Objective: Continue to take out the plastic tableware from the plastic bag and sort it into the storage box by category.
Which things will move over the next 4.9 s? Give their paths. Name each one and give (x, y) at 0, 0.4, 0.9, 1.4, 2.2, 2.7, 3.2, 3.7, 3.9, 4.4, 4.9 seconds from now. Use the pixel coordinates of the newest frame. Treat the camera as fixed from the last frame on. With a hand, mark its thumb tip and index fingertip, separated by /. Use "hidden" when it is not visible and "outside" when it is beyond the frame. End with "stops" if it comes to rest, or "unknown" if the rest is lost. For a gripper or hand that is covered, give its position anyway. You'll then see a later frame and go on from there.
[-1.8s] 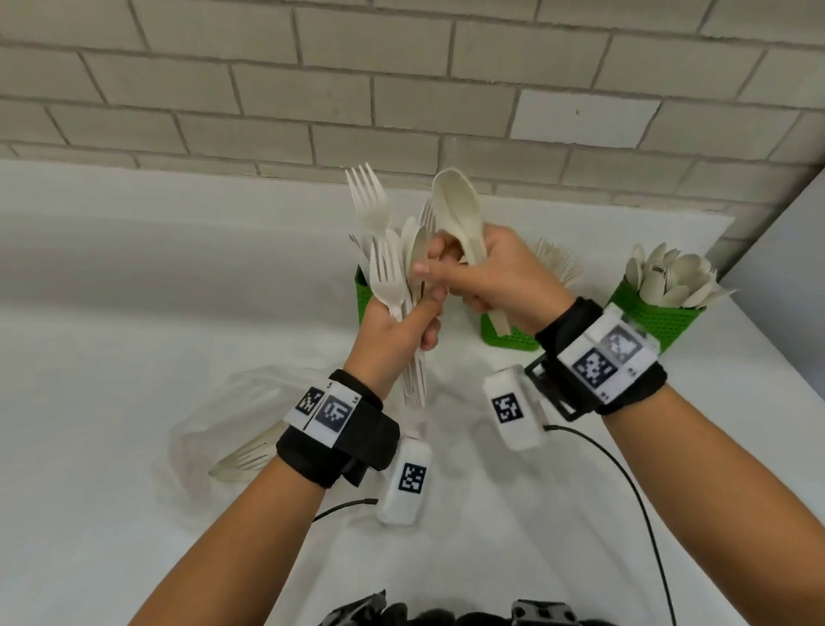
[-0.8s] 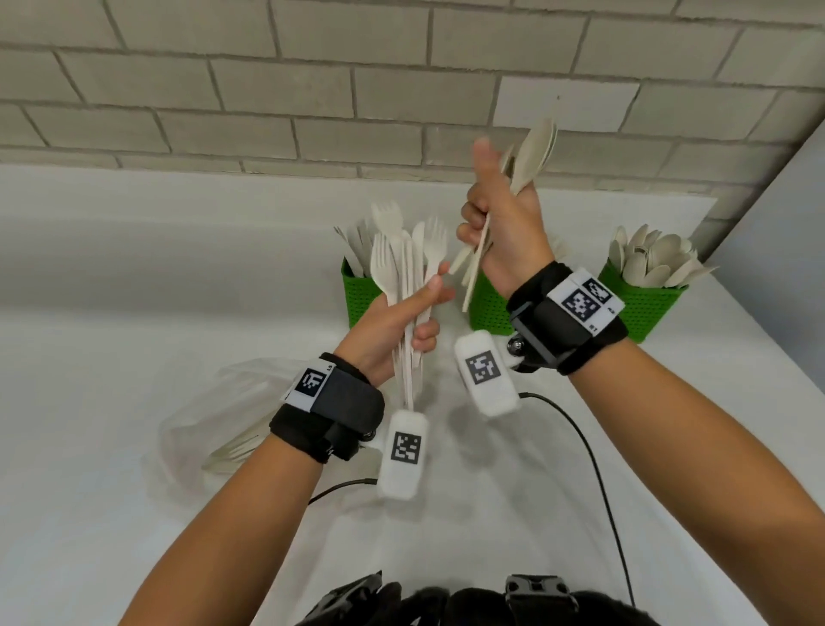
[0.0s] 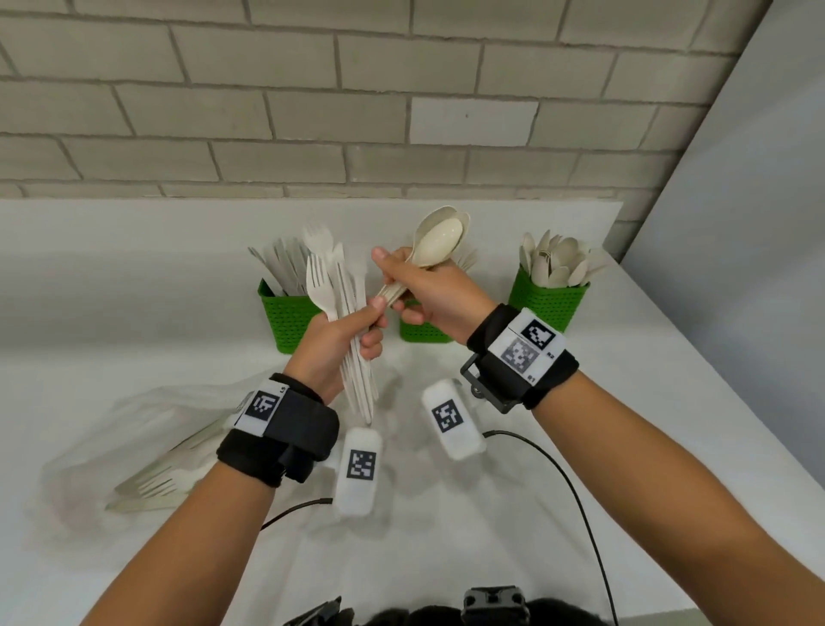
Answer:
bunch of plastic spoons: (423, 256) (533, 215) (624, 208) (567, 247) hidden hidden hidden hidden hidden hidden hidden
bunch of white plastic cutlery, mostly knives: (346, 323) (449, 278) (521, 272) (509, 286) (515, 274) (393, 309) (320, 330) (323, 317) (325, 320) (315, 313) (378, 300)
small bunch of white plastic forks: hidden hidden hidden hidden hidden (464, 189) (369, 157) (326, 245) (358, 216) (426, 210) (455, 234)
left hand: (381, 299)/(386, 303) (487, 264)/(487, 264) (540, 263)/(538, 268) (520, 280)/(529, 282) (532, 252)/(555, 258) (420, 293)/(443, 286) (375, 302)/(381, 308) (336, 288)/(340, 275) (365, 296)/(349, 298) (312, 262)/(314, 276) (421, 277)/(416, 284)
right hand: (374, 254)/(393, 278) (509, 220)/(551, 153) (618, 201)/(642, 166) (552, 249)/(552, 234) (580, 182)/(560, 195) (472, 150)/(452, 165) (352, 124)/(342, 152) (283, 278)/(315, 282) (303, 214)/(319, 234) (388, 186)/(368, 197) (449, 192)/(441, 225)

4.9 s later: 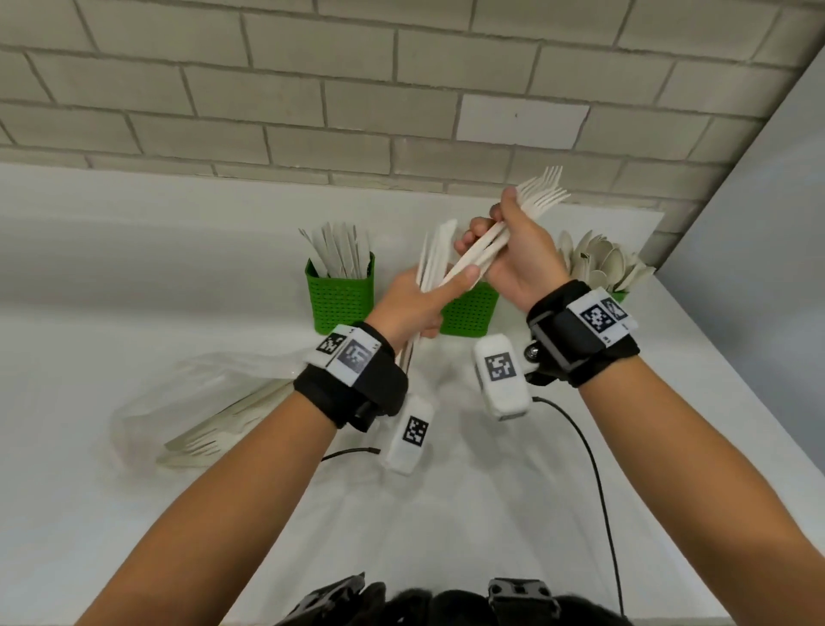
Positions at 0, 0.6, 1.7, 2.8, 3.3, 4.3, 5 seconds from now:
bunch of white plastic cutlery, mostly knives: (425, 287) (453, 275) (430, 281) (431, 281) (431, 286) (387, 279) (291, 272)
small bunch of white plastic forks: (505, 228) (509, 197) (576, 192) (520, 243) hidden hidden hidden
left hand: (470, 267)/(464, 274) (496, 252)/(490, 263) (475, 301)/(458, 276) (473, 301)/(453, 268) (474, 300)/(453, 267) (364, 221)/(391, 242) (255, 217)/(269, 243)
right hand: (503, 187)/(494, 218) (490, 201)/(490, 207) (535, 202)/(535, 205) (493, 269)/(497, 247) (474, 242)/(478, 218) (435, 307)/(432, 300) (355, 284)/(350, 283)

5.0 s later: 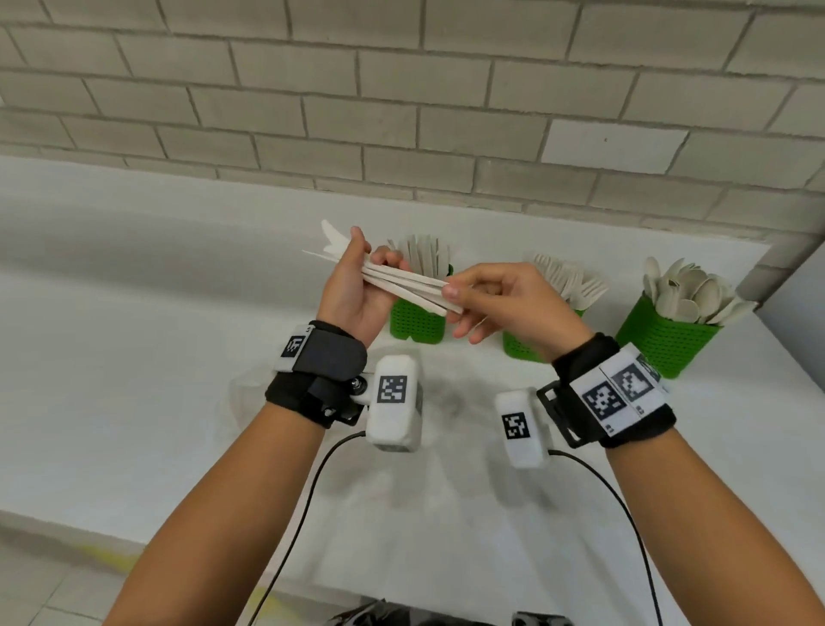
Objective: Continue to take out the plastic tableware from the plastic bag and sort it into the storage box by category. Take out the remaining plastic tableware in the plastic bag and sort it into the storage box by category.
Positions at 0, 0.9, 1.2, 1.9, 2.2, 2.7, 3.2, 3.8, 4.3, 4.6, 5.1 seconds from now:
bunch of white plastic cutlery, mostly knives: (387, 276) (386, 281) (424, 282) (459, 253) (460, 274) (503, 226) (466, 199) (456, 244) hidden hidden hidden
translucent plastic bag: (255, 400) (255, 400) (255, 400) (255, 400) (255, 400) (255, 400) (255, 400) (255, 400) (255, 400) (255, 400) (360, 408)
left hand: (360, 226)/(370, 249) (376, 227)/(399, 229) (424, 237)/(462, 229) (494, 211)/(482, 237) (417, 140)/(431, 143) (397, 189)/(427, 213) (403, 218)/(412, 248) (426, 312)/(404, 277) (425, 312)/(402, 280) (375, 247)/(348, 236) (324, 417)/(332, 403)
right hand: (443, 291)/(438, 290) (487, 206)/(480, 212) (443, 220)/(444, 227) (439, 306)/(428, 256) (428, 290)/(429, 311) (481, 184)/(480, 225) (424, 188)/(434, 220) (423, 257)/(449, 247) (416, 247)/(416, 225) (430, 229)/(431, 212) (397, 378)/(380, 369)

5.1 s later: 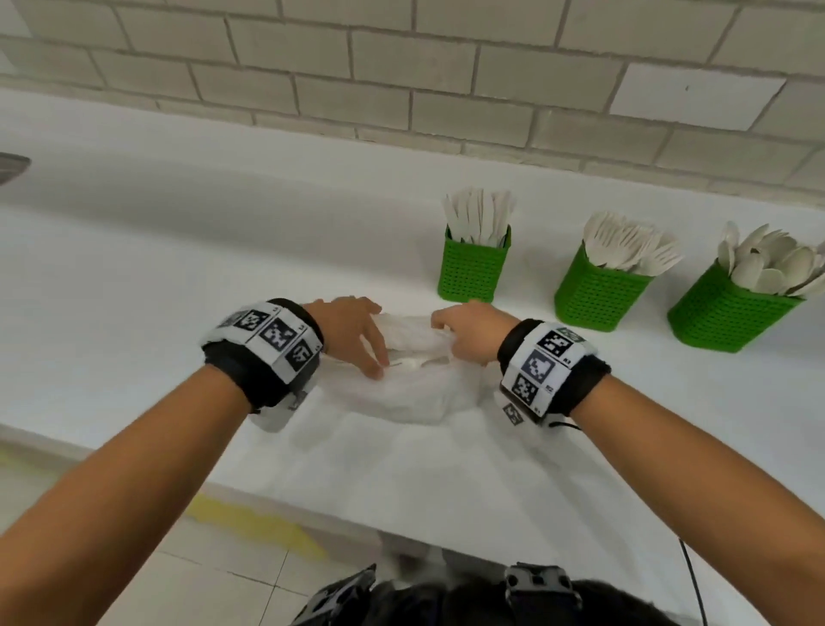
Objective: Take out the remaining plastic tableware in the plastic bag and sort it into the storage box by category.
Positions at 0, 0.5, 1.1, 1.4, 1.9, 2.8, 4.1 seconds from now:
translucent plastic bag: (402, 368) (418, 355) (422, 345) (425, 341) (426, 343) (418, 351) (429, 361)
bunch of mixed white plastic cutlery: (412, 361) (412, 361) (429, 364) (422, 358) (427, 347) (414, 348) (454, 295)
left hand: (384, 373)/(389, 360) (366, 354)/(397, 304) (386, 348)/(393, 298) (364, 343)/(395, 318) (376, 358)/(392, 302) (417, 375)/(408, 314) (378, 375)/(403, 333)
right hand: (455, 339)/(435, 329) (455, 386)/(443, 367) (424, 384)/(411, 350) (434, 368)/(426, 347) (427, 346)/(427, 350) (427, 359)/(409, 332) (435, 309)/(431, 299)

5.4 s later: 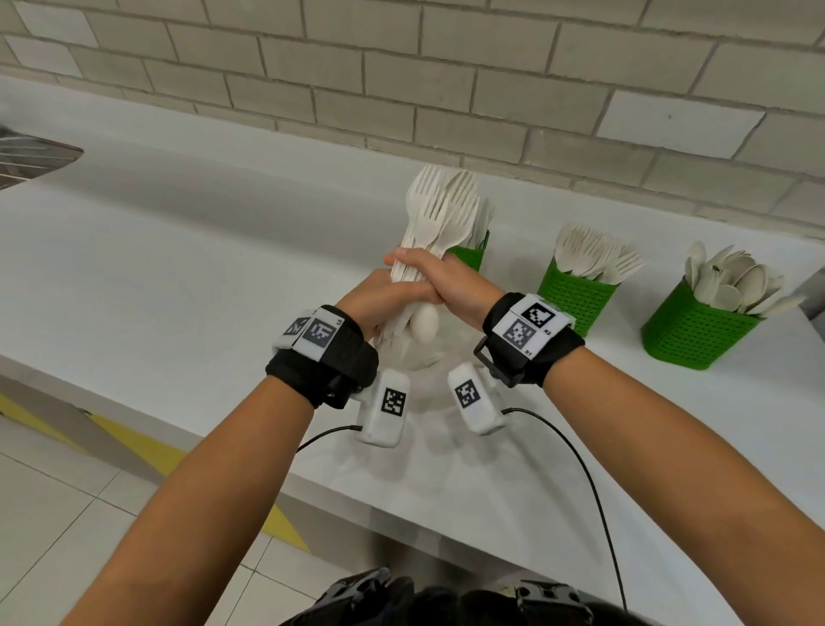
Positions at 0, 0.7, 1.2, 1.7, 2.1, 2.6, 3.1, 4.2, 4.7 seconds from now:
translucent plastic bag: (432, 348) (400, 375) (409, 369) (412, 379) (415, 353) (359, 322) stops
bunch of mixed white plastic cutlery: (423, 252) (372, 302) (367, 283) (367, 296) (358, 279) (328, 242) (444, 248) (477, 243) (477, 249)
white plastic fork and knife pair: hidden hidden hidden (404, 351) (425, 371) (468, 259) (519, 273) hidden hidden
large bunch of white plastic forks: hidden hidden hidden hidden hidden hidden hidden (557, 229) (609, 199)
left hand: (440, 297)/(444, 290) (357, 339)/(346, 336) (355, 321)/(338, 324) (362, 337)/(343, 339) (358, 320)/(342, 323) (346, 275)/(332, 275) (486, 261)/(486, 262) (508, 247)/(500, 265) (503, 263)/(506, 283)
right hand: (394, 252)/(383, 253) (416, 401)/(394, 367) (432, 391)/(420, 377) (414, 360)/(408, 373) (418, 379)/(397, 353) (432, 248)/(416, 248) (507, 222)/(483, 247) (526, 192)/(508, 204) (647, 120)/(627, 134)

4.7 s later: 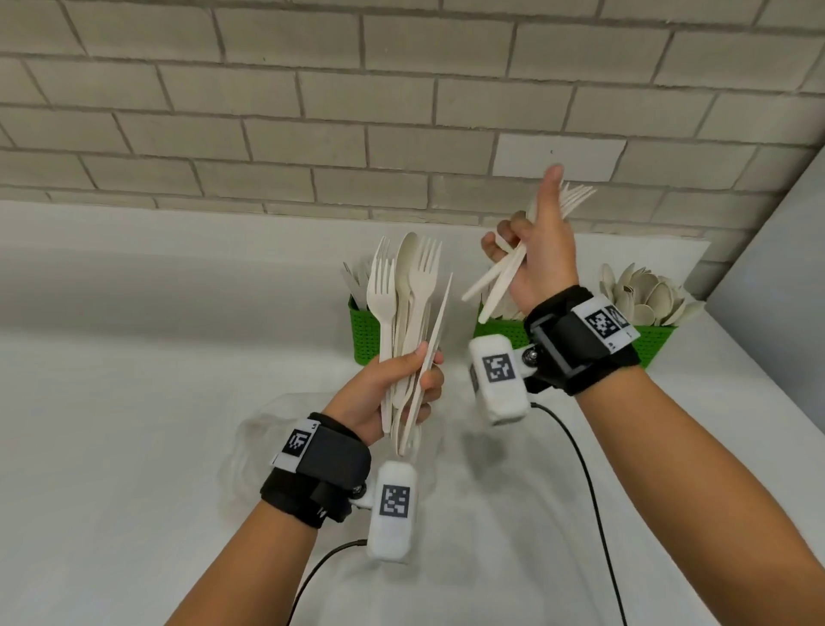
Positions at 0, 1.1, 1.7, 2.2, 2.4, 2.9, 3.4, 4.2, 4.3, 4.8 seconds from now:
bunch of mixed white plastic cutlery: (405, 336) (416, 324) (417, 301) (427, 314) (425, 306) (428, 324) (427, 329) (479, 334) (486, 333) (463, 368)
large bunch of white plastic forks: (522, 252) (538, 216) (466, 291) (504, 252) (491, 273) (545, 215) (492, 272) (537, 269) (542, 268) (575, 236)
left hand: (435, 352)/(442, 362) (435, 321)/(438, 336) (432, 299)/(438, 310) (446, 313)/(445, 317) (437, 307)/(433, 308) (438, 315)/(451, 328) (472, 343)/(466, 342) (499, 343)/(524, 331) (506, 349)/(528, 337) (500, 379)/(495, 363)
right hand: (540, 176)/(525, 189) (511, 154)/(514, 178) (409, 283)/(419, 283) (501, 196)/(496, 203) (436, 243)/(453, 246) (532, 166)/(527, 189) (441, 259)/(447, 266) (501, 239)/(502, 246) (516, 231)/(505, 244) (577, 194)/(573, 195)

